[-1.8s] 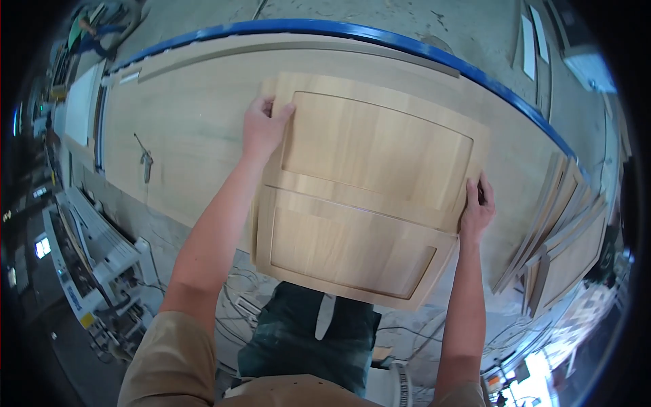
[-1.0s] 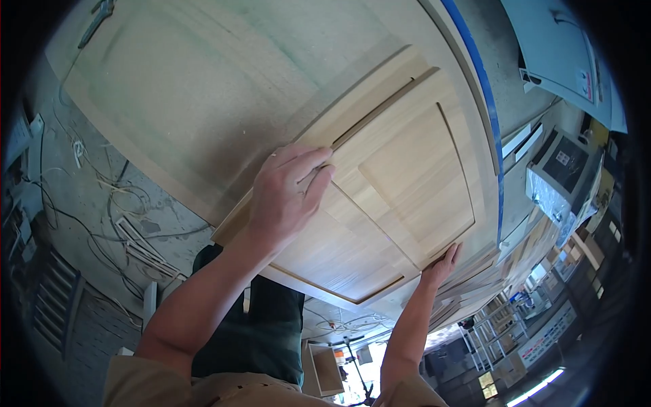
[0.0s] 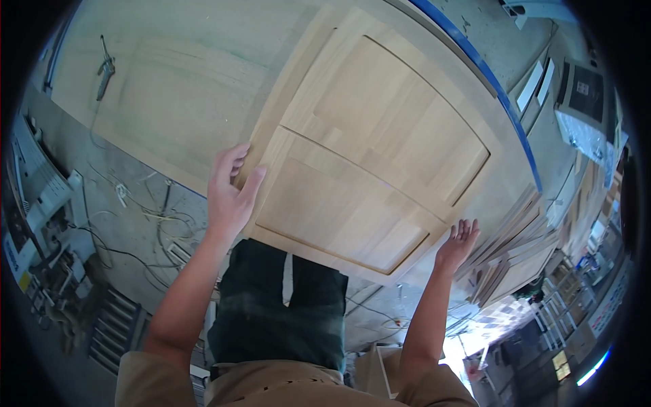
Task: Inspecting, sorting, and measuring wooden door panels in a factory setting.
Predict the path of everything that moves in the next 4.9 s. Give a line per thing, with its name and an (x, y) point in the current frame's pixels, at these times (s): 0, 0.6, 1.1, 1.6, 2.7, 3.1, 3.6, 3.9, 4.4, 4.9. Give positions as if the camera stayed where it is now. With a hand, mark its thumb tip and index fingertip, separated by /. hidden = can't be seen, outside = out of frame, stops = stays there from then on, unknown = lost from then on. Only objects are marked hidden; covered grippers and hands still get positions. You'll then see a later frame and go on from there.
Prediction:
left hand: (262, 167)/(248, 147) (211, 250)/(199, 234) (248, 198)/(247, 200) (252, 232)/(252, 228) (330, 318)/(327, 310) (338, 321)/(335, 314) (321, 321)/(318, 314) (321, 326)/(319, 320) (327, 315)/(325, 302) (333, 329)/(331, 316)
right hand: (477, 231)/(475, 219) (379, 319)/(377, 314) (346, 341)/(346, 334) (279, 344)/(278, 339) (323, 361)/(321, 356) (321, 354)/(320, 349) (323, 357)/(322, 353) stops

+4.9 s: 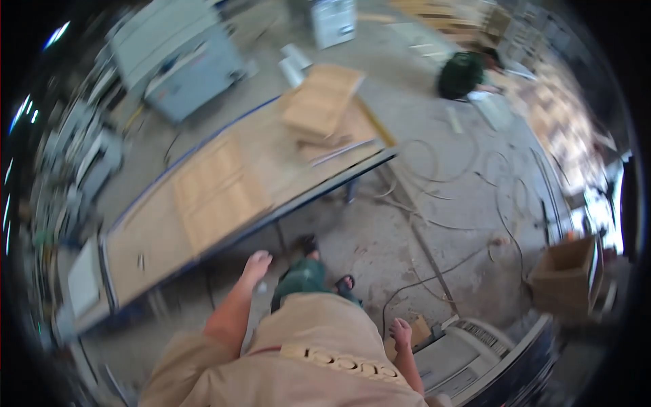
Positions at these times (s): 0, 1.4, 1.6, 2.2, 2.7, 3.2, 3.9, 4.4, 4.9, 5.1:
left hand: (267, 257)/(265, 255) (202, 238)/(204, 241) (203, 233)/(205, 236) (209, 247)/(210, 250) (214, 234)/(214, 237) (213, 240)/(215, 244) (214, 238)/(215, 241) (209, 234)/(209, 235) (176, 231)/(173, 232) (176, 215)/(174, 216)
right hand: (390, 321)/(389, 321) (314, 273)/(318, 275) (311, 266)/(316, 268) (294, 245)/(302, 246) (302, 266)/(310, 268) (296, 255)/(302, 256) (298, 256)/(304, 258) (302, 246)/(308, 248) (266, 178)/(270, 181) (255, 157)/(259, 157)

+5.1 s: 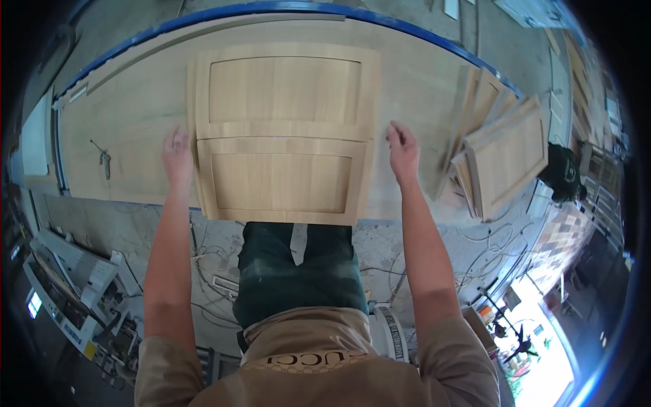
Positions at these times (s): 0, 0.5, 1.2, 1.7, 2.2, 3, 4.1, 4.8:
light wooden cabinet door panel: (285, 90) (264, 87) (275, 92) (276, 95) (285, 99) (281, 101) (278, 100) (271, 88)
left hand: (185, 133)/(178, 126) (195, 102)/(191, 98) (201, 103)/(198, 95) (203, 106)/(200, 98) (203, 113)/(201, 106) (198, 118)/(195, 111) (197, 113)/(194, 105) (196, 70)/(194, 63)
right hand: (391, 130)/(392, 125) (381, 96)/(389, 92) (396, 102)/(400, 97) (395, 105)/(400, 100) (395, 114)/(402, 110) (392, 115)/(398, 113) stops

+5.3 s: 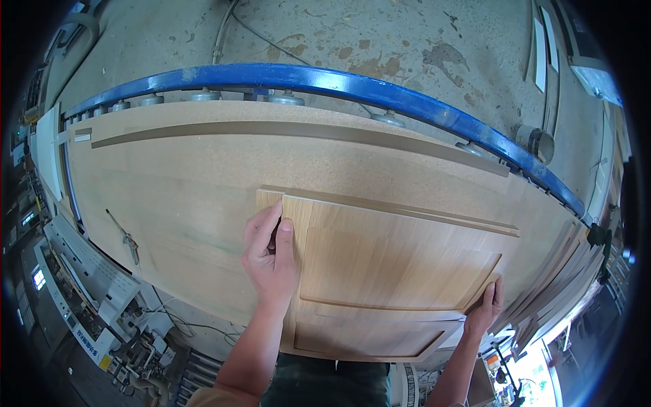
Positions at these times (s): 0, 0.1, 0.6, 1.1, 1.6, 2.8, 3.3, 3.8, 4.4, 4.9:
light wooden cabinet door panel: (397, 270) (397, 269) (390, 267) (399, 267) (405, 266) (406, 266) (406, 267) (407, 272) (398, 261) (400, 257)
left hand: (286, 224)/(279, 203) (287, 224)/(279, 204) (281, 224)/(277, 207) (268, 217)/(262, 199) (265, 216)/(257, 198) (259, 214)/(250, 196) (274, 216)/(260, 203) (287, 204)/(257, 190) (289, 187)/(254, 171) (288, 187)/(255, 168)
right hand: (492, 285)/(498, 274) (492, 285)/(498, 274) (488, 288)/(494, 277) (481, 286)/(489, 274) (479, 287)/(489, 274) (476, 287)/(486, 274) (483, 287)/(488, 274) (487, 278)/(493, 267) (490, 273)/(499, 263) (492, 269)/(502, 260)

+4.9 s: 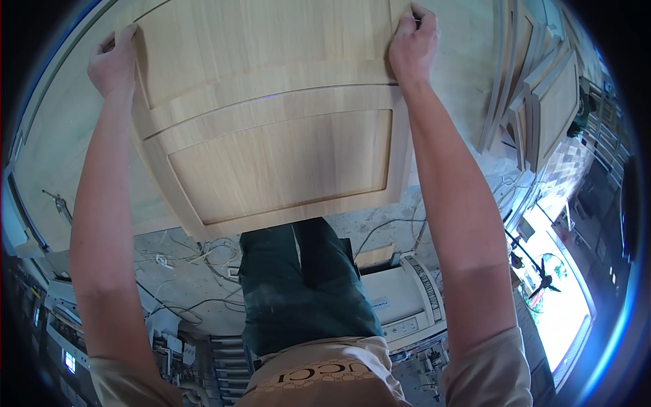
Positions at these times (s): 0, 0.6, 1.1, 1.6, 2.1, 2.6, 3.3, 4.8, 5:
light wooden cabinet door panel: (264, 28) (257, 24) (256, 26) (255, 29) (254, 28) (254, 30) (265, 21) (245, 30) (246, 31)
left hand: (132, 25)/(114, 38) (131, 26)/(123, 31) (143, 36)/(126, 43) (141, 44)/(125, 44) (140, 49)/(123, 46) (138, 50)/(122, 47) (130, 58)/(118, 56) (131, 32)/(127, 35) (127, 33)/(122, 34)
right hand: (409, 16)/(417, 6) (413, 15)/(420, 9) (412, 22)/(419, 20) (417, 36)/(422, 31) (422, 41)/(426, 35) (422, 45)/(425, 36) (415, 44)/(418, 33) (416, 24)/(424, 22) (415, 22)/(425, 20)

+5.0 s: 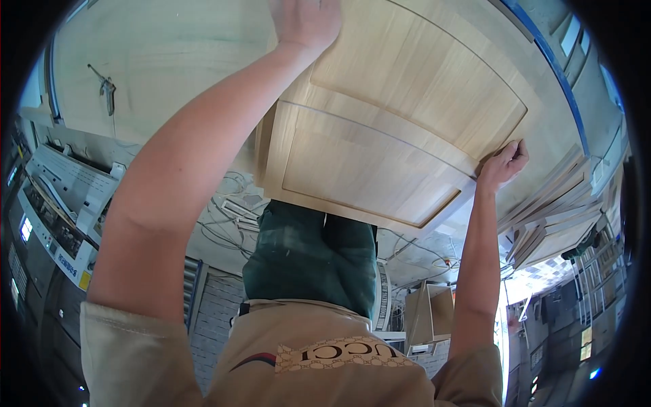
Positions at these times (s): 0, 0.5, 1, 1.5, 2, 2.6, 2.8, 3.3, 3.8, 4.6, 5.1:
light wooden cabinet door panel: (419, 71) (426, 72) (436, 80) (438, 74) (440, 81) (444, 80) (445, 83) (448, 84) (440, 84) (452, 81) (452, 83)

